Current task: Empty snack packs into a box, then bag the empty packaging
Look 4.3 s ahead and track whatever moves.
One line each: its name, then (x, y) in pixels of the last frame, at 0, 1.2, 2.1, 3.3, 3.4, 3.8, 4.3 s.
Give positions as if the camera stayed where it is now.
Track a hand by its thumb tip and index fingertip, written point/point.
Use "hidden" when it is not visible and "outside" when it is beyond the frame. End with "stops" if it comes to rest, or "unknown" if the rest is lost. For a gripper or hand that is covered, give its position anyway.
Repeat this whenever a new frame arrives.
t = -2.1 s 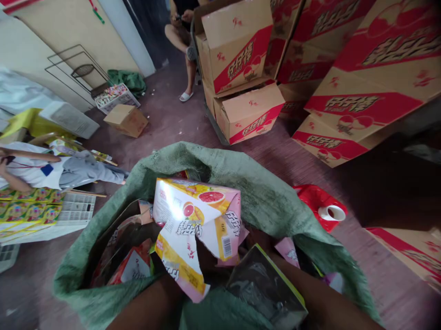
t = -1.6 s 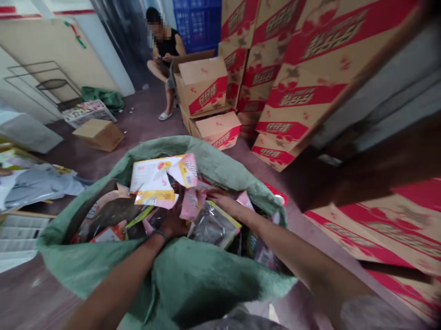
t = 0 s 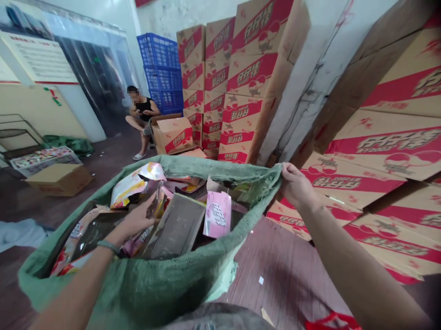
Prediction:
green woven sack: (148, 247) (201, 232) (195, 220) (195, 220) (195, 220) (183, 219) (189, 216)
pile of empty snack cartons: (155, 218) (168, 223) (168, 232) (178, 229) (168, 229) (162, 229) (168, 229)
left hand: (159, 216)/(155, 193) (225, 226)/(226, 207) (188, 217)/(184, 201) (197, 213)/(189, 198) (193, 212)/(187, 197) (112, 206)/(110, 202) (17, 211)/(15, 209)
right hand: (281, 165)/(283, 169) (223, 197)/(217, 199) (204, 221)/(205, 223) (195, 214)/(193, 214) (189, 219)/(187, 222) (189, 225)/(185, 229) (195, 223)/(192, 226)

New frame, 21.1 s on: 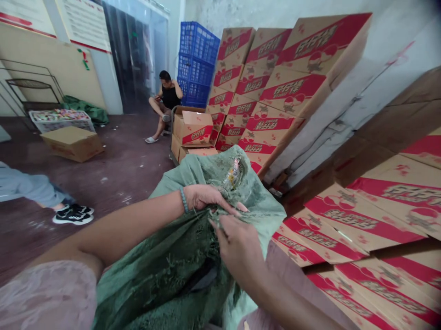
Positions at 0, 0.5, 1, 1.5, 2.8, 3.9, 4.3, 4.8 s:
green woven sack: (196, 243) (204, 233) (210, 232) (217, 232) (296, 235) (254, 215) (277, 218) (271, 223)
left hand: (242, 213)/(245, 209) (228, 218)/(234, 216) (226, 214)/(231, 217) (217, 215)/(216, 220) (282, 130)/(272, 153) (247, 220)/(246, 233) (269, 206)/(269, 204) (255, 209)/(253, 217)
right hand: (215, 221)/(217, 235) (228, 181)/(230, 205) (227, 194)/(226, 203) (229, 193)/(234, 203) (272, 132)/(277, 143) (252, 209)/(245, 207) (263, 222)/(255, 224) (268, 203)/(260, 205)

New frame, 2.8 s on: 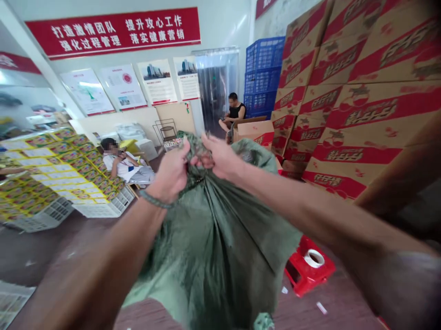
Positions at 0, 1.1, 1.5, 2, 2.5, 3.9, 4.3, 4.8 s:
green woven sack: (217, 234) (242, 224) (243, 227) (237, 231) (241, 227) (237, 248) (231, 253) (229, 255)
left hand: (193, 132)/(193, 150) (223, 221)/(223, 236) (228, 208)/(232, 207) (232, 214)/(227, 220) (224, 193)/(228, 215) (238, 228)/(238, 231) (226, 206)/(228, 218) (228, 219)/(230, 216)
right hand: (201, 133)/(206, 142) (239, 216)/(241, 215) (222, 224)/(221, 225) (225, 204)/(228, 207) (235, 176)/(236, 190) (208, 193)/(218, 201) (220, 208)/(214, 200) (229, 215)/(231, 223)

